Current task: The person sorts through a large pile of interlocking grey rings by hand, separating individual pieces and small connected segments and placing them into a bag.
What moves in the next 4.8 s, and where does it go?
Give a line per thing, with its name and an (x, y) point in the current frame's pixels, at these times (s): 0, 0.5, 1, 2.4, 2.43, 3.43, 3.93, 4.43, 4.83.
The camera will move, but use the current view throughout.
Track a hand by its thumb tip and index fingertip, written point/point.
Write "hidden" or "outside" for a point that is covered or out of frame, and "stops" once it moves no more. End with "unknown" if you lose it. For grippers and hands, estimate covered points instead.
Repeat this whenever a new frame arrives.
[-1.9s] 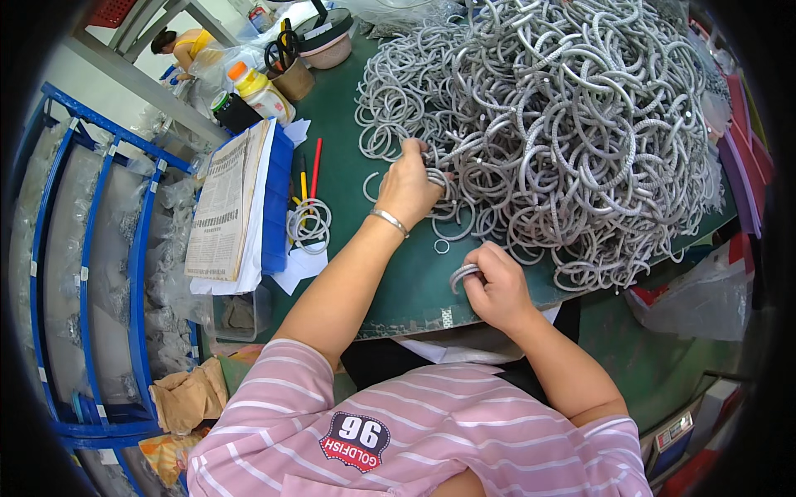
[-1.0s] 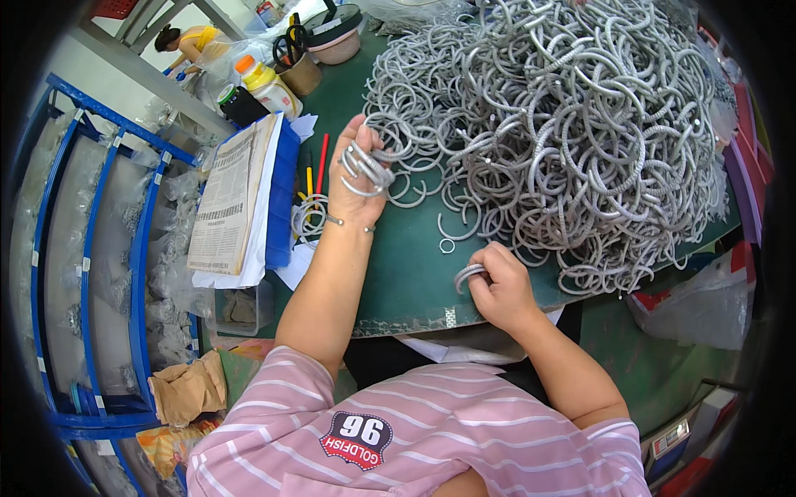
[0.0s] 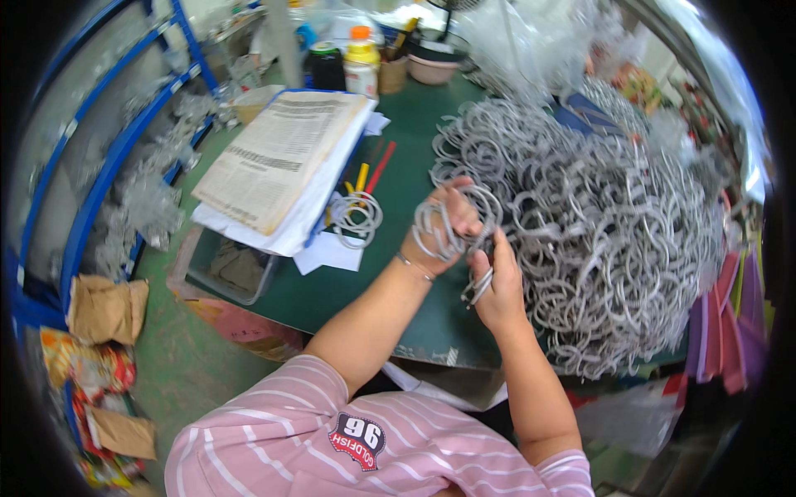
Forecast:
bunch of grey rings: (455, 224) (476, 220) (477, 226) (475, 218) (468, 219) (462, 234) (467, 246) (475, 210) (404, 269)
small bunch of grey rings: (479, 286) (503, 257) hidden hidden hidden hidden hidden hidden hidden
left hand: (446, 192)/(468, 182) (479, 198)/(490, 186) (486, 205)/(494, 202) (490, 205)/(483, 185) (485, 199)/(484, 183) (486, 226)/(494, 212) (490, 224)/(487, 218) (495, 189)/(496, 193) (414, 232)/(433, 245)
right hand: (479, 258)/(496, 226) (491, 227)/(499, 233) (509, 225)/(522, 219) (507, 194)/(511, 187) (502, 194)/(509, 186) (481, 222)/(489, 216) (473, 290)/(501, 252) (488, 259)/(490, 253) (470, 212)/(471, 206)

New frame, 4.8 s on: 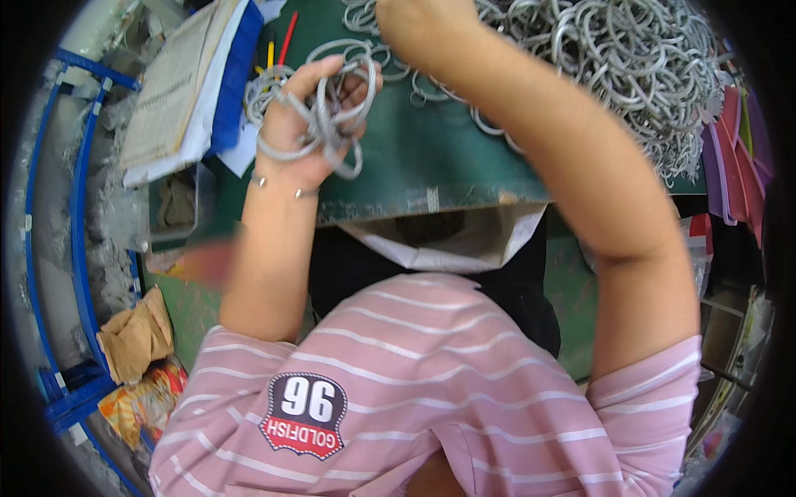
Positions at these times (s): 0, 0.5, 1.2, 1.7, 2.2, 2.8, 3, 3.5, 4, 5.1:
bunch of grey rings: (327, 109) (402, 241) hidden hidden hidden hidden hidden hidden hidden hidden
open grey ring: hidden hidden (450, 80) (444, 89) (451, 120) (459, 161) (453, 158) (446, 160) (440, 135) (444, 157)
few linked grey rings: hidden hidden (387, 58) (387, 58) (397, 62) (406, 78) (431, 78) (414, 96) (386, 121) (414, 192)
left hand: (321, 63)/(351, 69) (399, 209)/(411, 216) (421, 146)/(419, 129) (349, 75)/(348, 66) (399, 76)/(388, 59) (397, 77)/(399, 65) (423, 61)/(435, 50) (402, 85)/(406, 73) (354, 102)/(354, 96) (394, 178)/(396, 161)
right hand: (397, 32)/(398, 27) (427, 117)/(412, 116) (455, 116)/(454, 108) (462, 91)/(469, 90) (440, 79)/(425, 50) (461, 145)/(464, 139) (459, 137)/(464, 133) (453, 139)/(456, 133) (463, 128)/(461, 120) (456, 147)/(449, 142)

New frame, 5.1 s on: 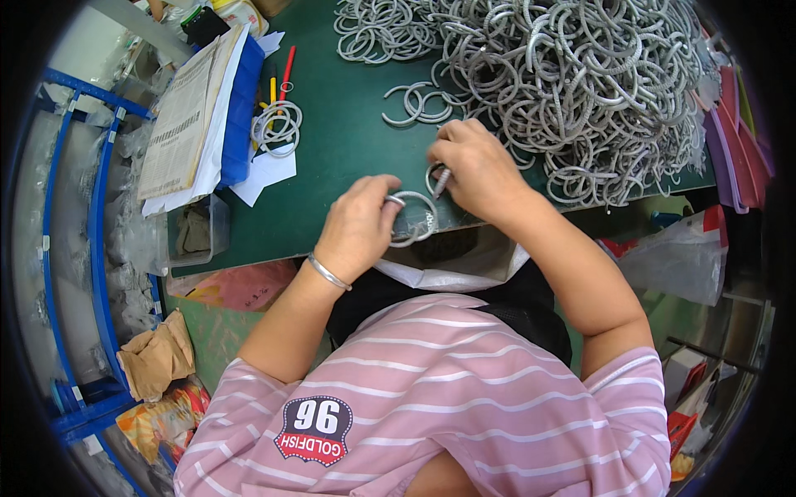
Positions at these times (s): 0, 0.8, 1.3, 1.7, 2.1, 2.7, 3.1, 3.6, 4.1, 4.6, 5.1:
small cluster of grey rings: (418, 103) (418, 103) (422, 195) (423, 202) (452, 218) hidden hidden hidden hidden hidden hidden
left hand: (393, 204)/(393, 188) (431, 189)/(437, 166) (414, 219)/(411, 192) (403, 190)/(398, 164) (436, 224)/(433, 209) (425, 59)/(399, 17) (405, 5)/outside (390, 17)/outside (407, 37)/(355, 24) (415, 38)/(384, 33) (386, 40)/(368, 35)
right hand: (450, 169)/(443, 165) (479, 218)/(477, 212) (448, 213)/(447, 204) (448, 181)/(453, 154) (456, 237)/(459, 193) (466, 198)/(469, 189) (464, 197)/(466, 190) (449, 239)/(455, 218) (457, 216)/(460, 207) (451, 239)/(455, 213) (446, 235)/(456, 217)

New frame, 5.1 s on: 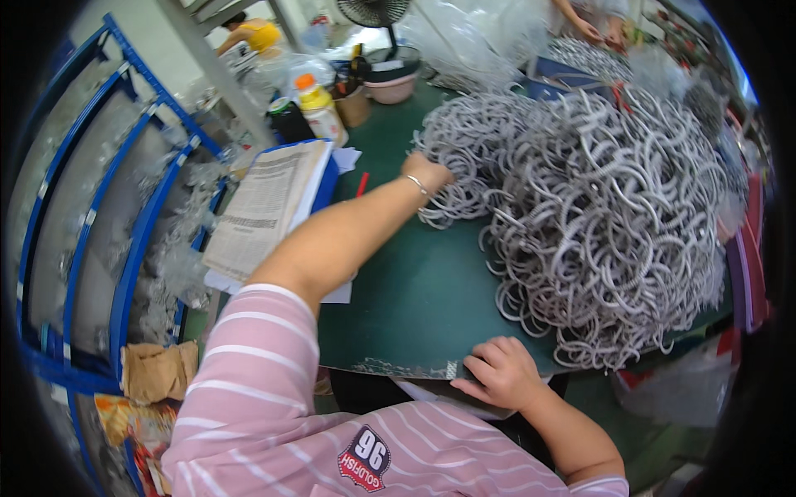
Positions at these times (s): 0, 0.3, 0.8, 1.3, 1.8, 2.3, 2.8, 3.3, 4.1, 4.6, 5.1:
stacked bundle of grey rings: hidden hidden hidden (402, 179) (405, 192) (433, 202) (441, 197) (436, 200) (428, 206) (445, 225) (439, 228)
left hand: (451, 180)/(437, 170) (441, 171)/(430, 162) (460, 204)/(429, 179) (409, 171)/(407, 159) (397, 194)/(398, 188) (415, 203)/(415, 197) (433, 207)/(433, 208) (430, 167)/(425, 178) (429, 202)/(433, 206) (439, 228)/(433, 223) (430, 234)/(433, 227)
right hand: (462, 378)/(474, 365) (471, 361)/(480, 359) (475, 357)/(484, 356) (461, 245)/(466, 209) (460, 174)/(480, 158) (448, 180)/(477, 155) (474, 217)/(483, 180) (473, 192)/(478, 190) (494, 182)/(490, 180) (485, 134)/(485, 129) (494, 131)/(491, 122)

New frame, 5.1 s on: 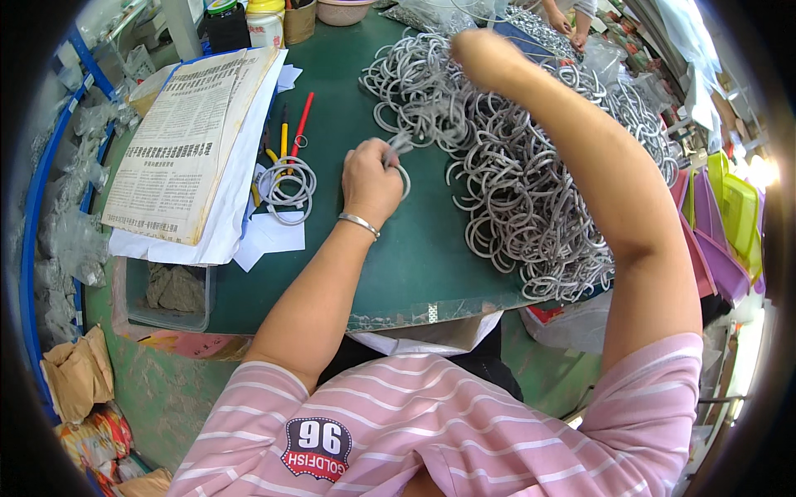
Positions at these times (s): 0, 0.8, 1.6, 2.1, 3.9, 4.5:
stacked bundle of grey rings: (398, 162) (370, 146) (382, 141) (398, 143) (423, 101) (399, 127)
left hand: (387, 168)/(392, 160) (378, 140)/(371, 142) (393, 149)/(383, 144) (388, 138)/(372, 125) (404, 149)/(365, 124) (406, 149)/(404, 132)
right hand: (474, 73)/(468, 64) (437, 131)/(428, 126) (426, 122)/(423, 114) (400, 130)/(393, 114) (426, 106)/(423, 104) (412, 133)/(391, 107)

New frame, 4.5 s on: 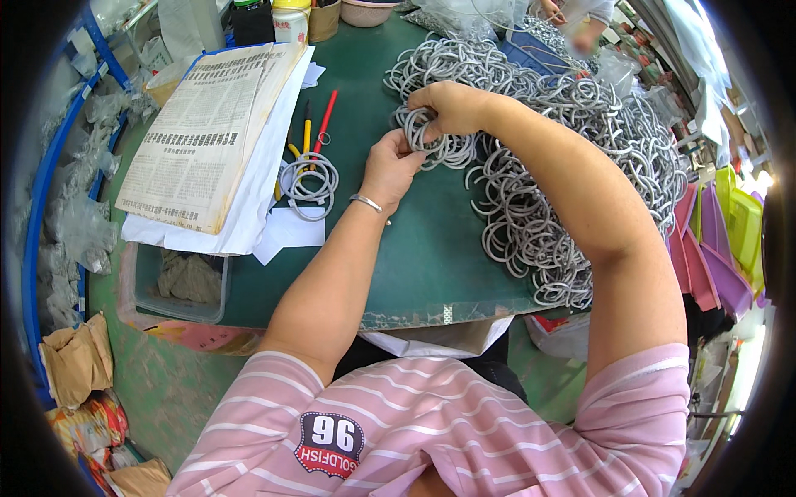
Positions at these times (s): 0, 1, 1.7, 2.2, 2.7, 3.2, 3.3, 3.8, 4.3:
stacked bundle of grey rings: (419, 129) (449, 261) (450, 296) (459, 287) (430, 282) hidden hidden hidden hidden
few linked grey rings: hidden hidden (417, 53) (422, 213) (423, 273) hidden hidden hidden hidden
tangled clump of grey rings: hidden hidden (453, 148) (453, 148) (453, 148) (453, 148) (453, 148) (445, 148) (446, 173)
left hand: (426, 151)/(424, 135) (409, 151)/(388, 117) (417, 49)/(418, 45) (419, 198)/(424, 186) (414, 268)/(425, 244) (420, 229)/(426, 211) (431, 199)/(433, 164) (432, 175)/(429, 152) (431, 209)/(420, 196)
right hand: (432, 136)/(412, 109) (475, 246)/(463, 233) (467, 292)/(469, 280) (470, 286)/(471, 274) (437, 281)/(439, 237) (465, 342)/(458, 335) (466, 340)/(457, 334) (464, 331)/(469, 326) (478, 266)/(485, 248)

